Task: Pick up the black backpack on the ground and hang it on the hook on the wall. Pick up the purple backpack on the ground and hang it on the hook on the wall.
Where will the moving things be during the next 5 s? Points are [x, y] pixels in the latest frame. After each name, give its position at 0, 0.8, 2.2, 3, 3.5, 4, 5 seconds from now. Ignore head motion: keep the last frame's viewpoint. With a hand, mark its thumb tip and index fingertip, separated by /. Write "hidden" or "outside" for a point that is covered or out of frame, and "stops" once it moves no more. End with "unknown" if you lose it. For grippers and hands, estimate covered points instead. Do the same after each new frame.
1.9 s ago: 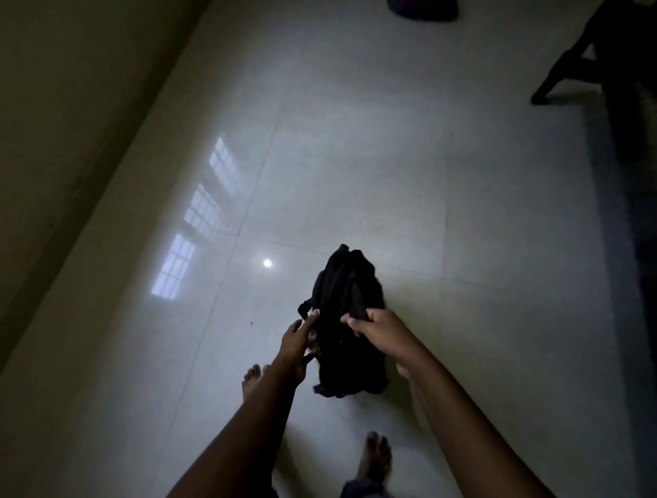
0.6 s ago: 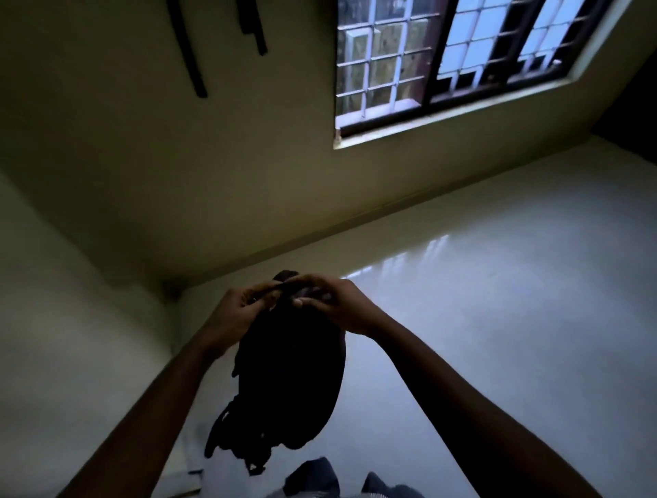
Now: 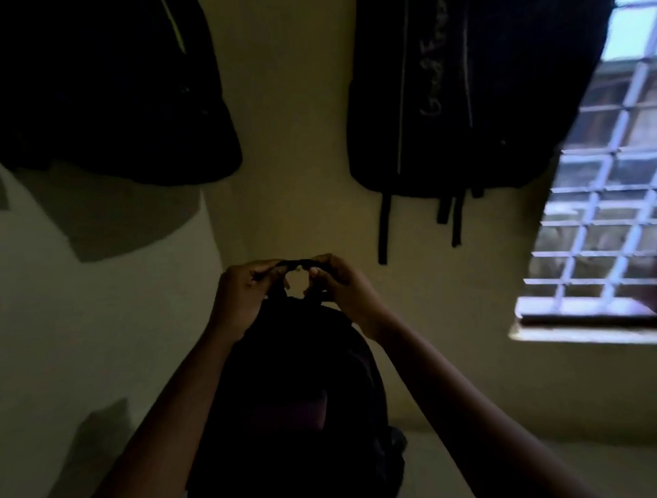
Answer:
black backpack: [300, 402] [305, 130] [299, 7] [289, 80] [289, 80] [289, 80] hidden
left hand: [282, 269]/[293, 267] [291, 2]/[290, 1] outside outside [406, 90]/[397, 100] outside unknown
right hand: [312, 271]/[305, 274] [315, 5]/[309, 6] outside outside [507, 82]/[486, 94] outside unknown

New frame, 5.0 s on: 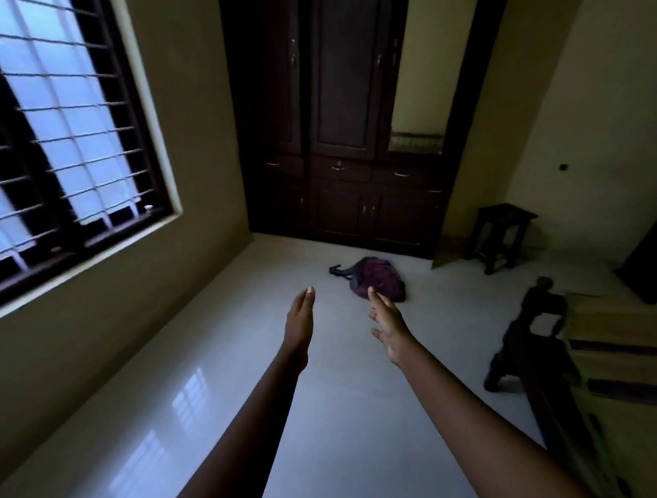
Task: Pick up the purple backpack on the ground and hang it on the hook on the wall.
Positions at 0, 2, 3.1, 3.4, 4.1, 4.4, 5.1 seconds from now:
purple Nike backpack: [376, 279] [363, 269] [329, 236] [318, 264] [226, 323] [133, 401] outside
left hand: [312, 290]/[310, 289] [347, 269]/[345, 275] [326, 239]/[320, 250] [320, 252]/[310, 269] [192, 349]/[193, 369] [128, 432]/[112, 465] outside
right hand: [370, 288]/[370, 291] [355, 276]/[351, 275] [313, 226]/[301, 240] [290, 264]/[281, 274] [201, 331]/[189, 348] [58, 421]/[49, 441] unknown

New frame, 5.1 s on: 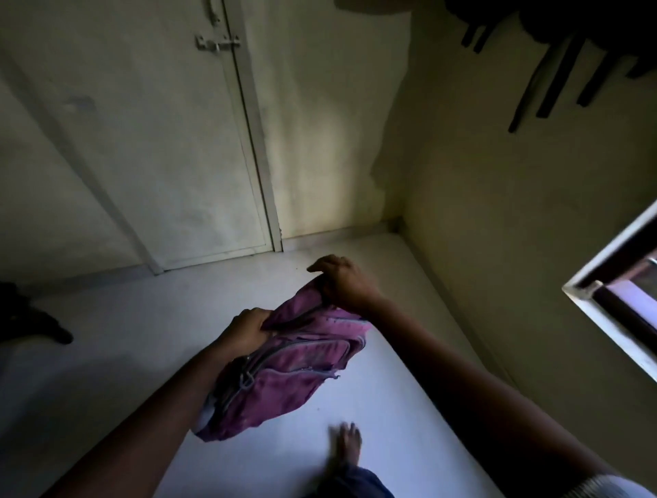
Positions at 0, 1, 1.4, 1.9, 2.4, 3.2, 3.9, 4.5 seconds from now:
purple Nike backpack: [287, 365] [321, 208] [325, 157] [394, 16] outside outside outside outside
left hand: [278, 327]/[274, 332] [304, 154]/[307, 155] [339, 70]/[340, 72] outside outside outside outside outside
right hand: [321, 279]/[312, 269] [306, 146]/[309, 147] [350, 79]/[351, 78] outside outside outside outside outside

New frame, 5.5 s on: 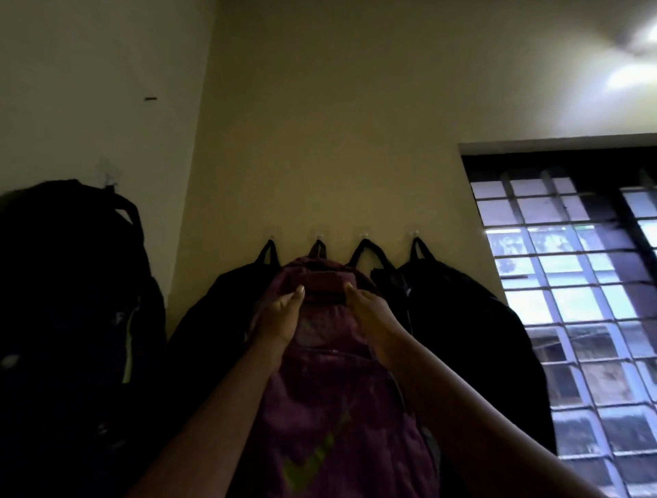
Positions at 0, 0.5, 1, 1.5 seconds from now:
left hand: [300, 287]/[302, 293] [312, 429]/[302, 426] unknown
right hand: [341, 281]/[330, 297] [474, 425]/[435, 436] unknown

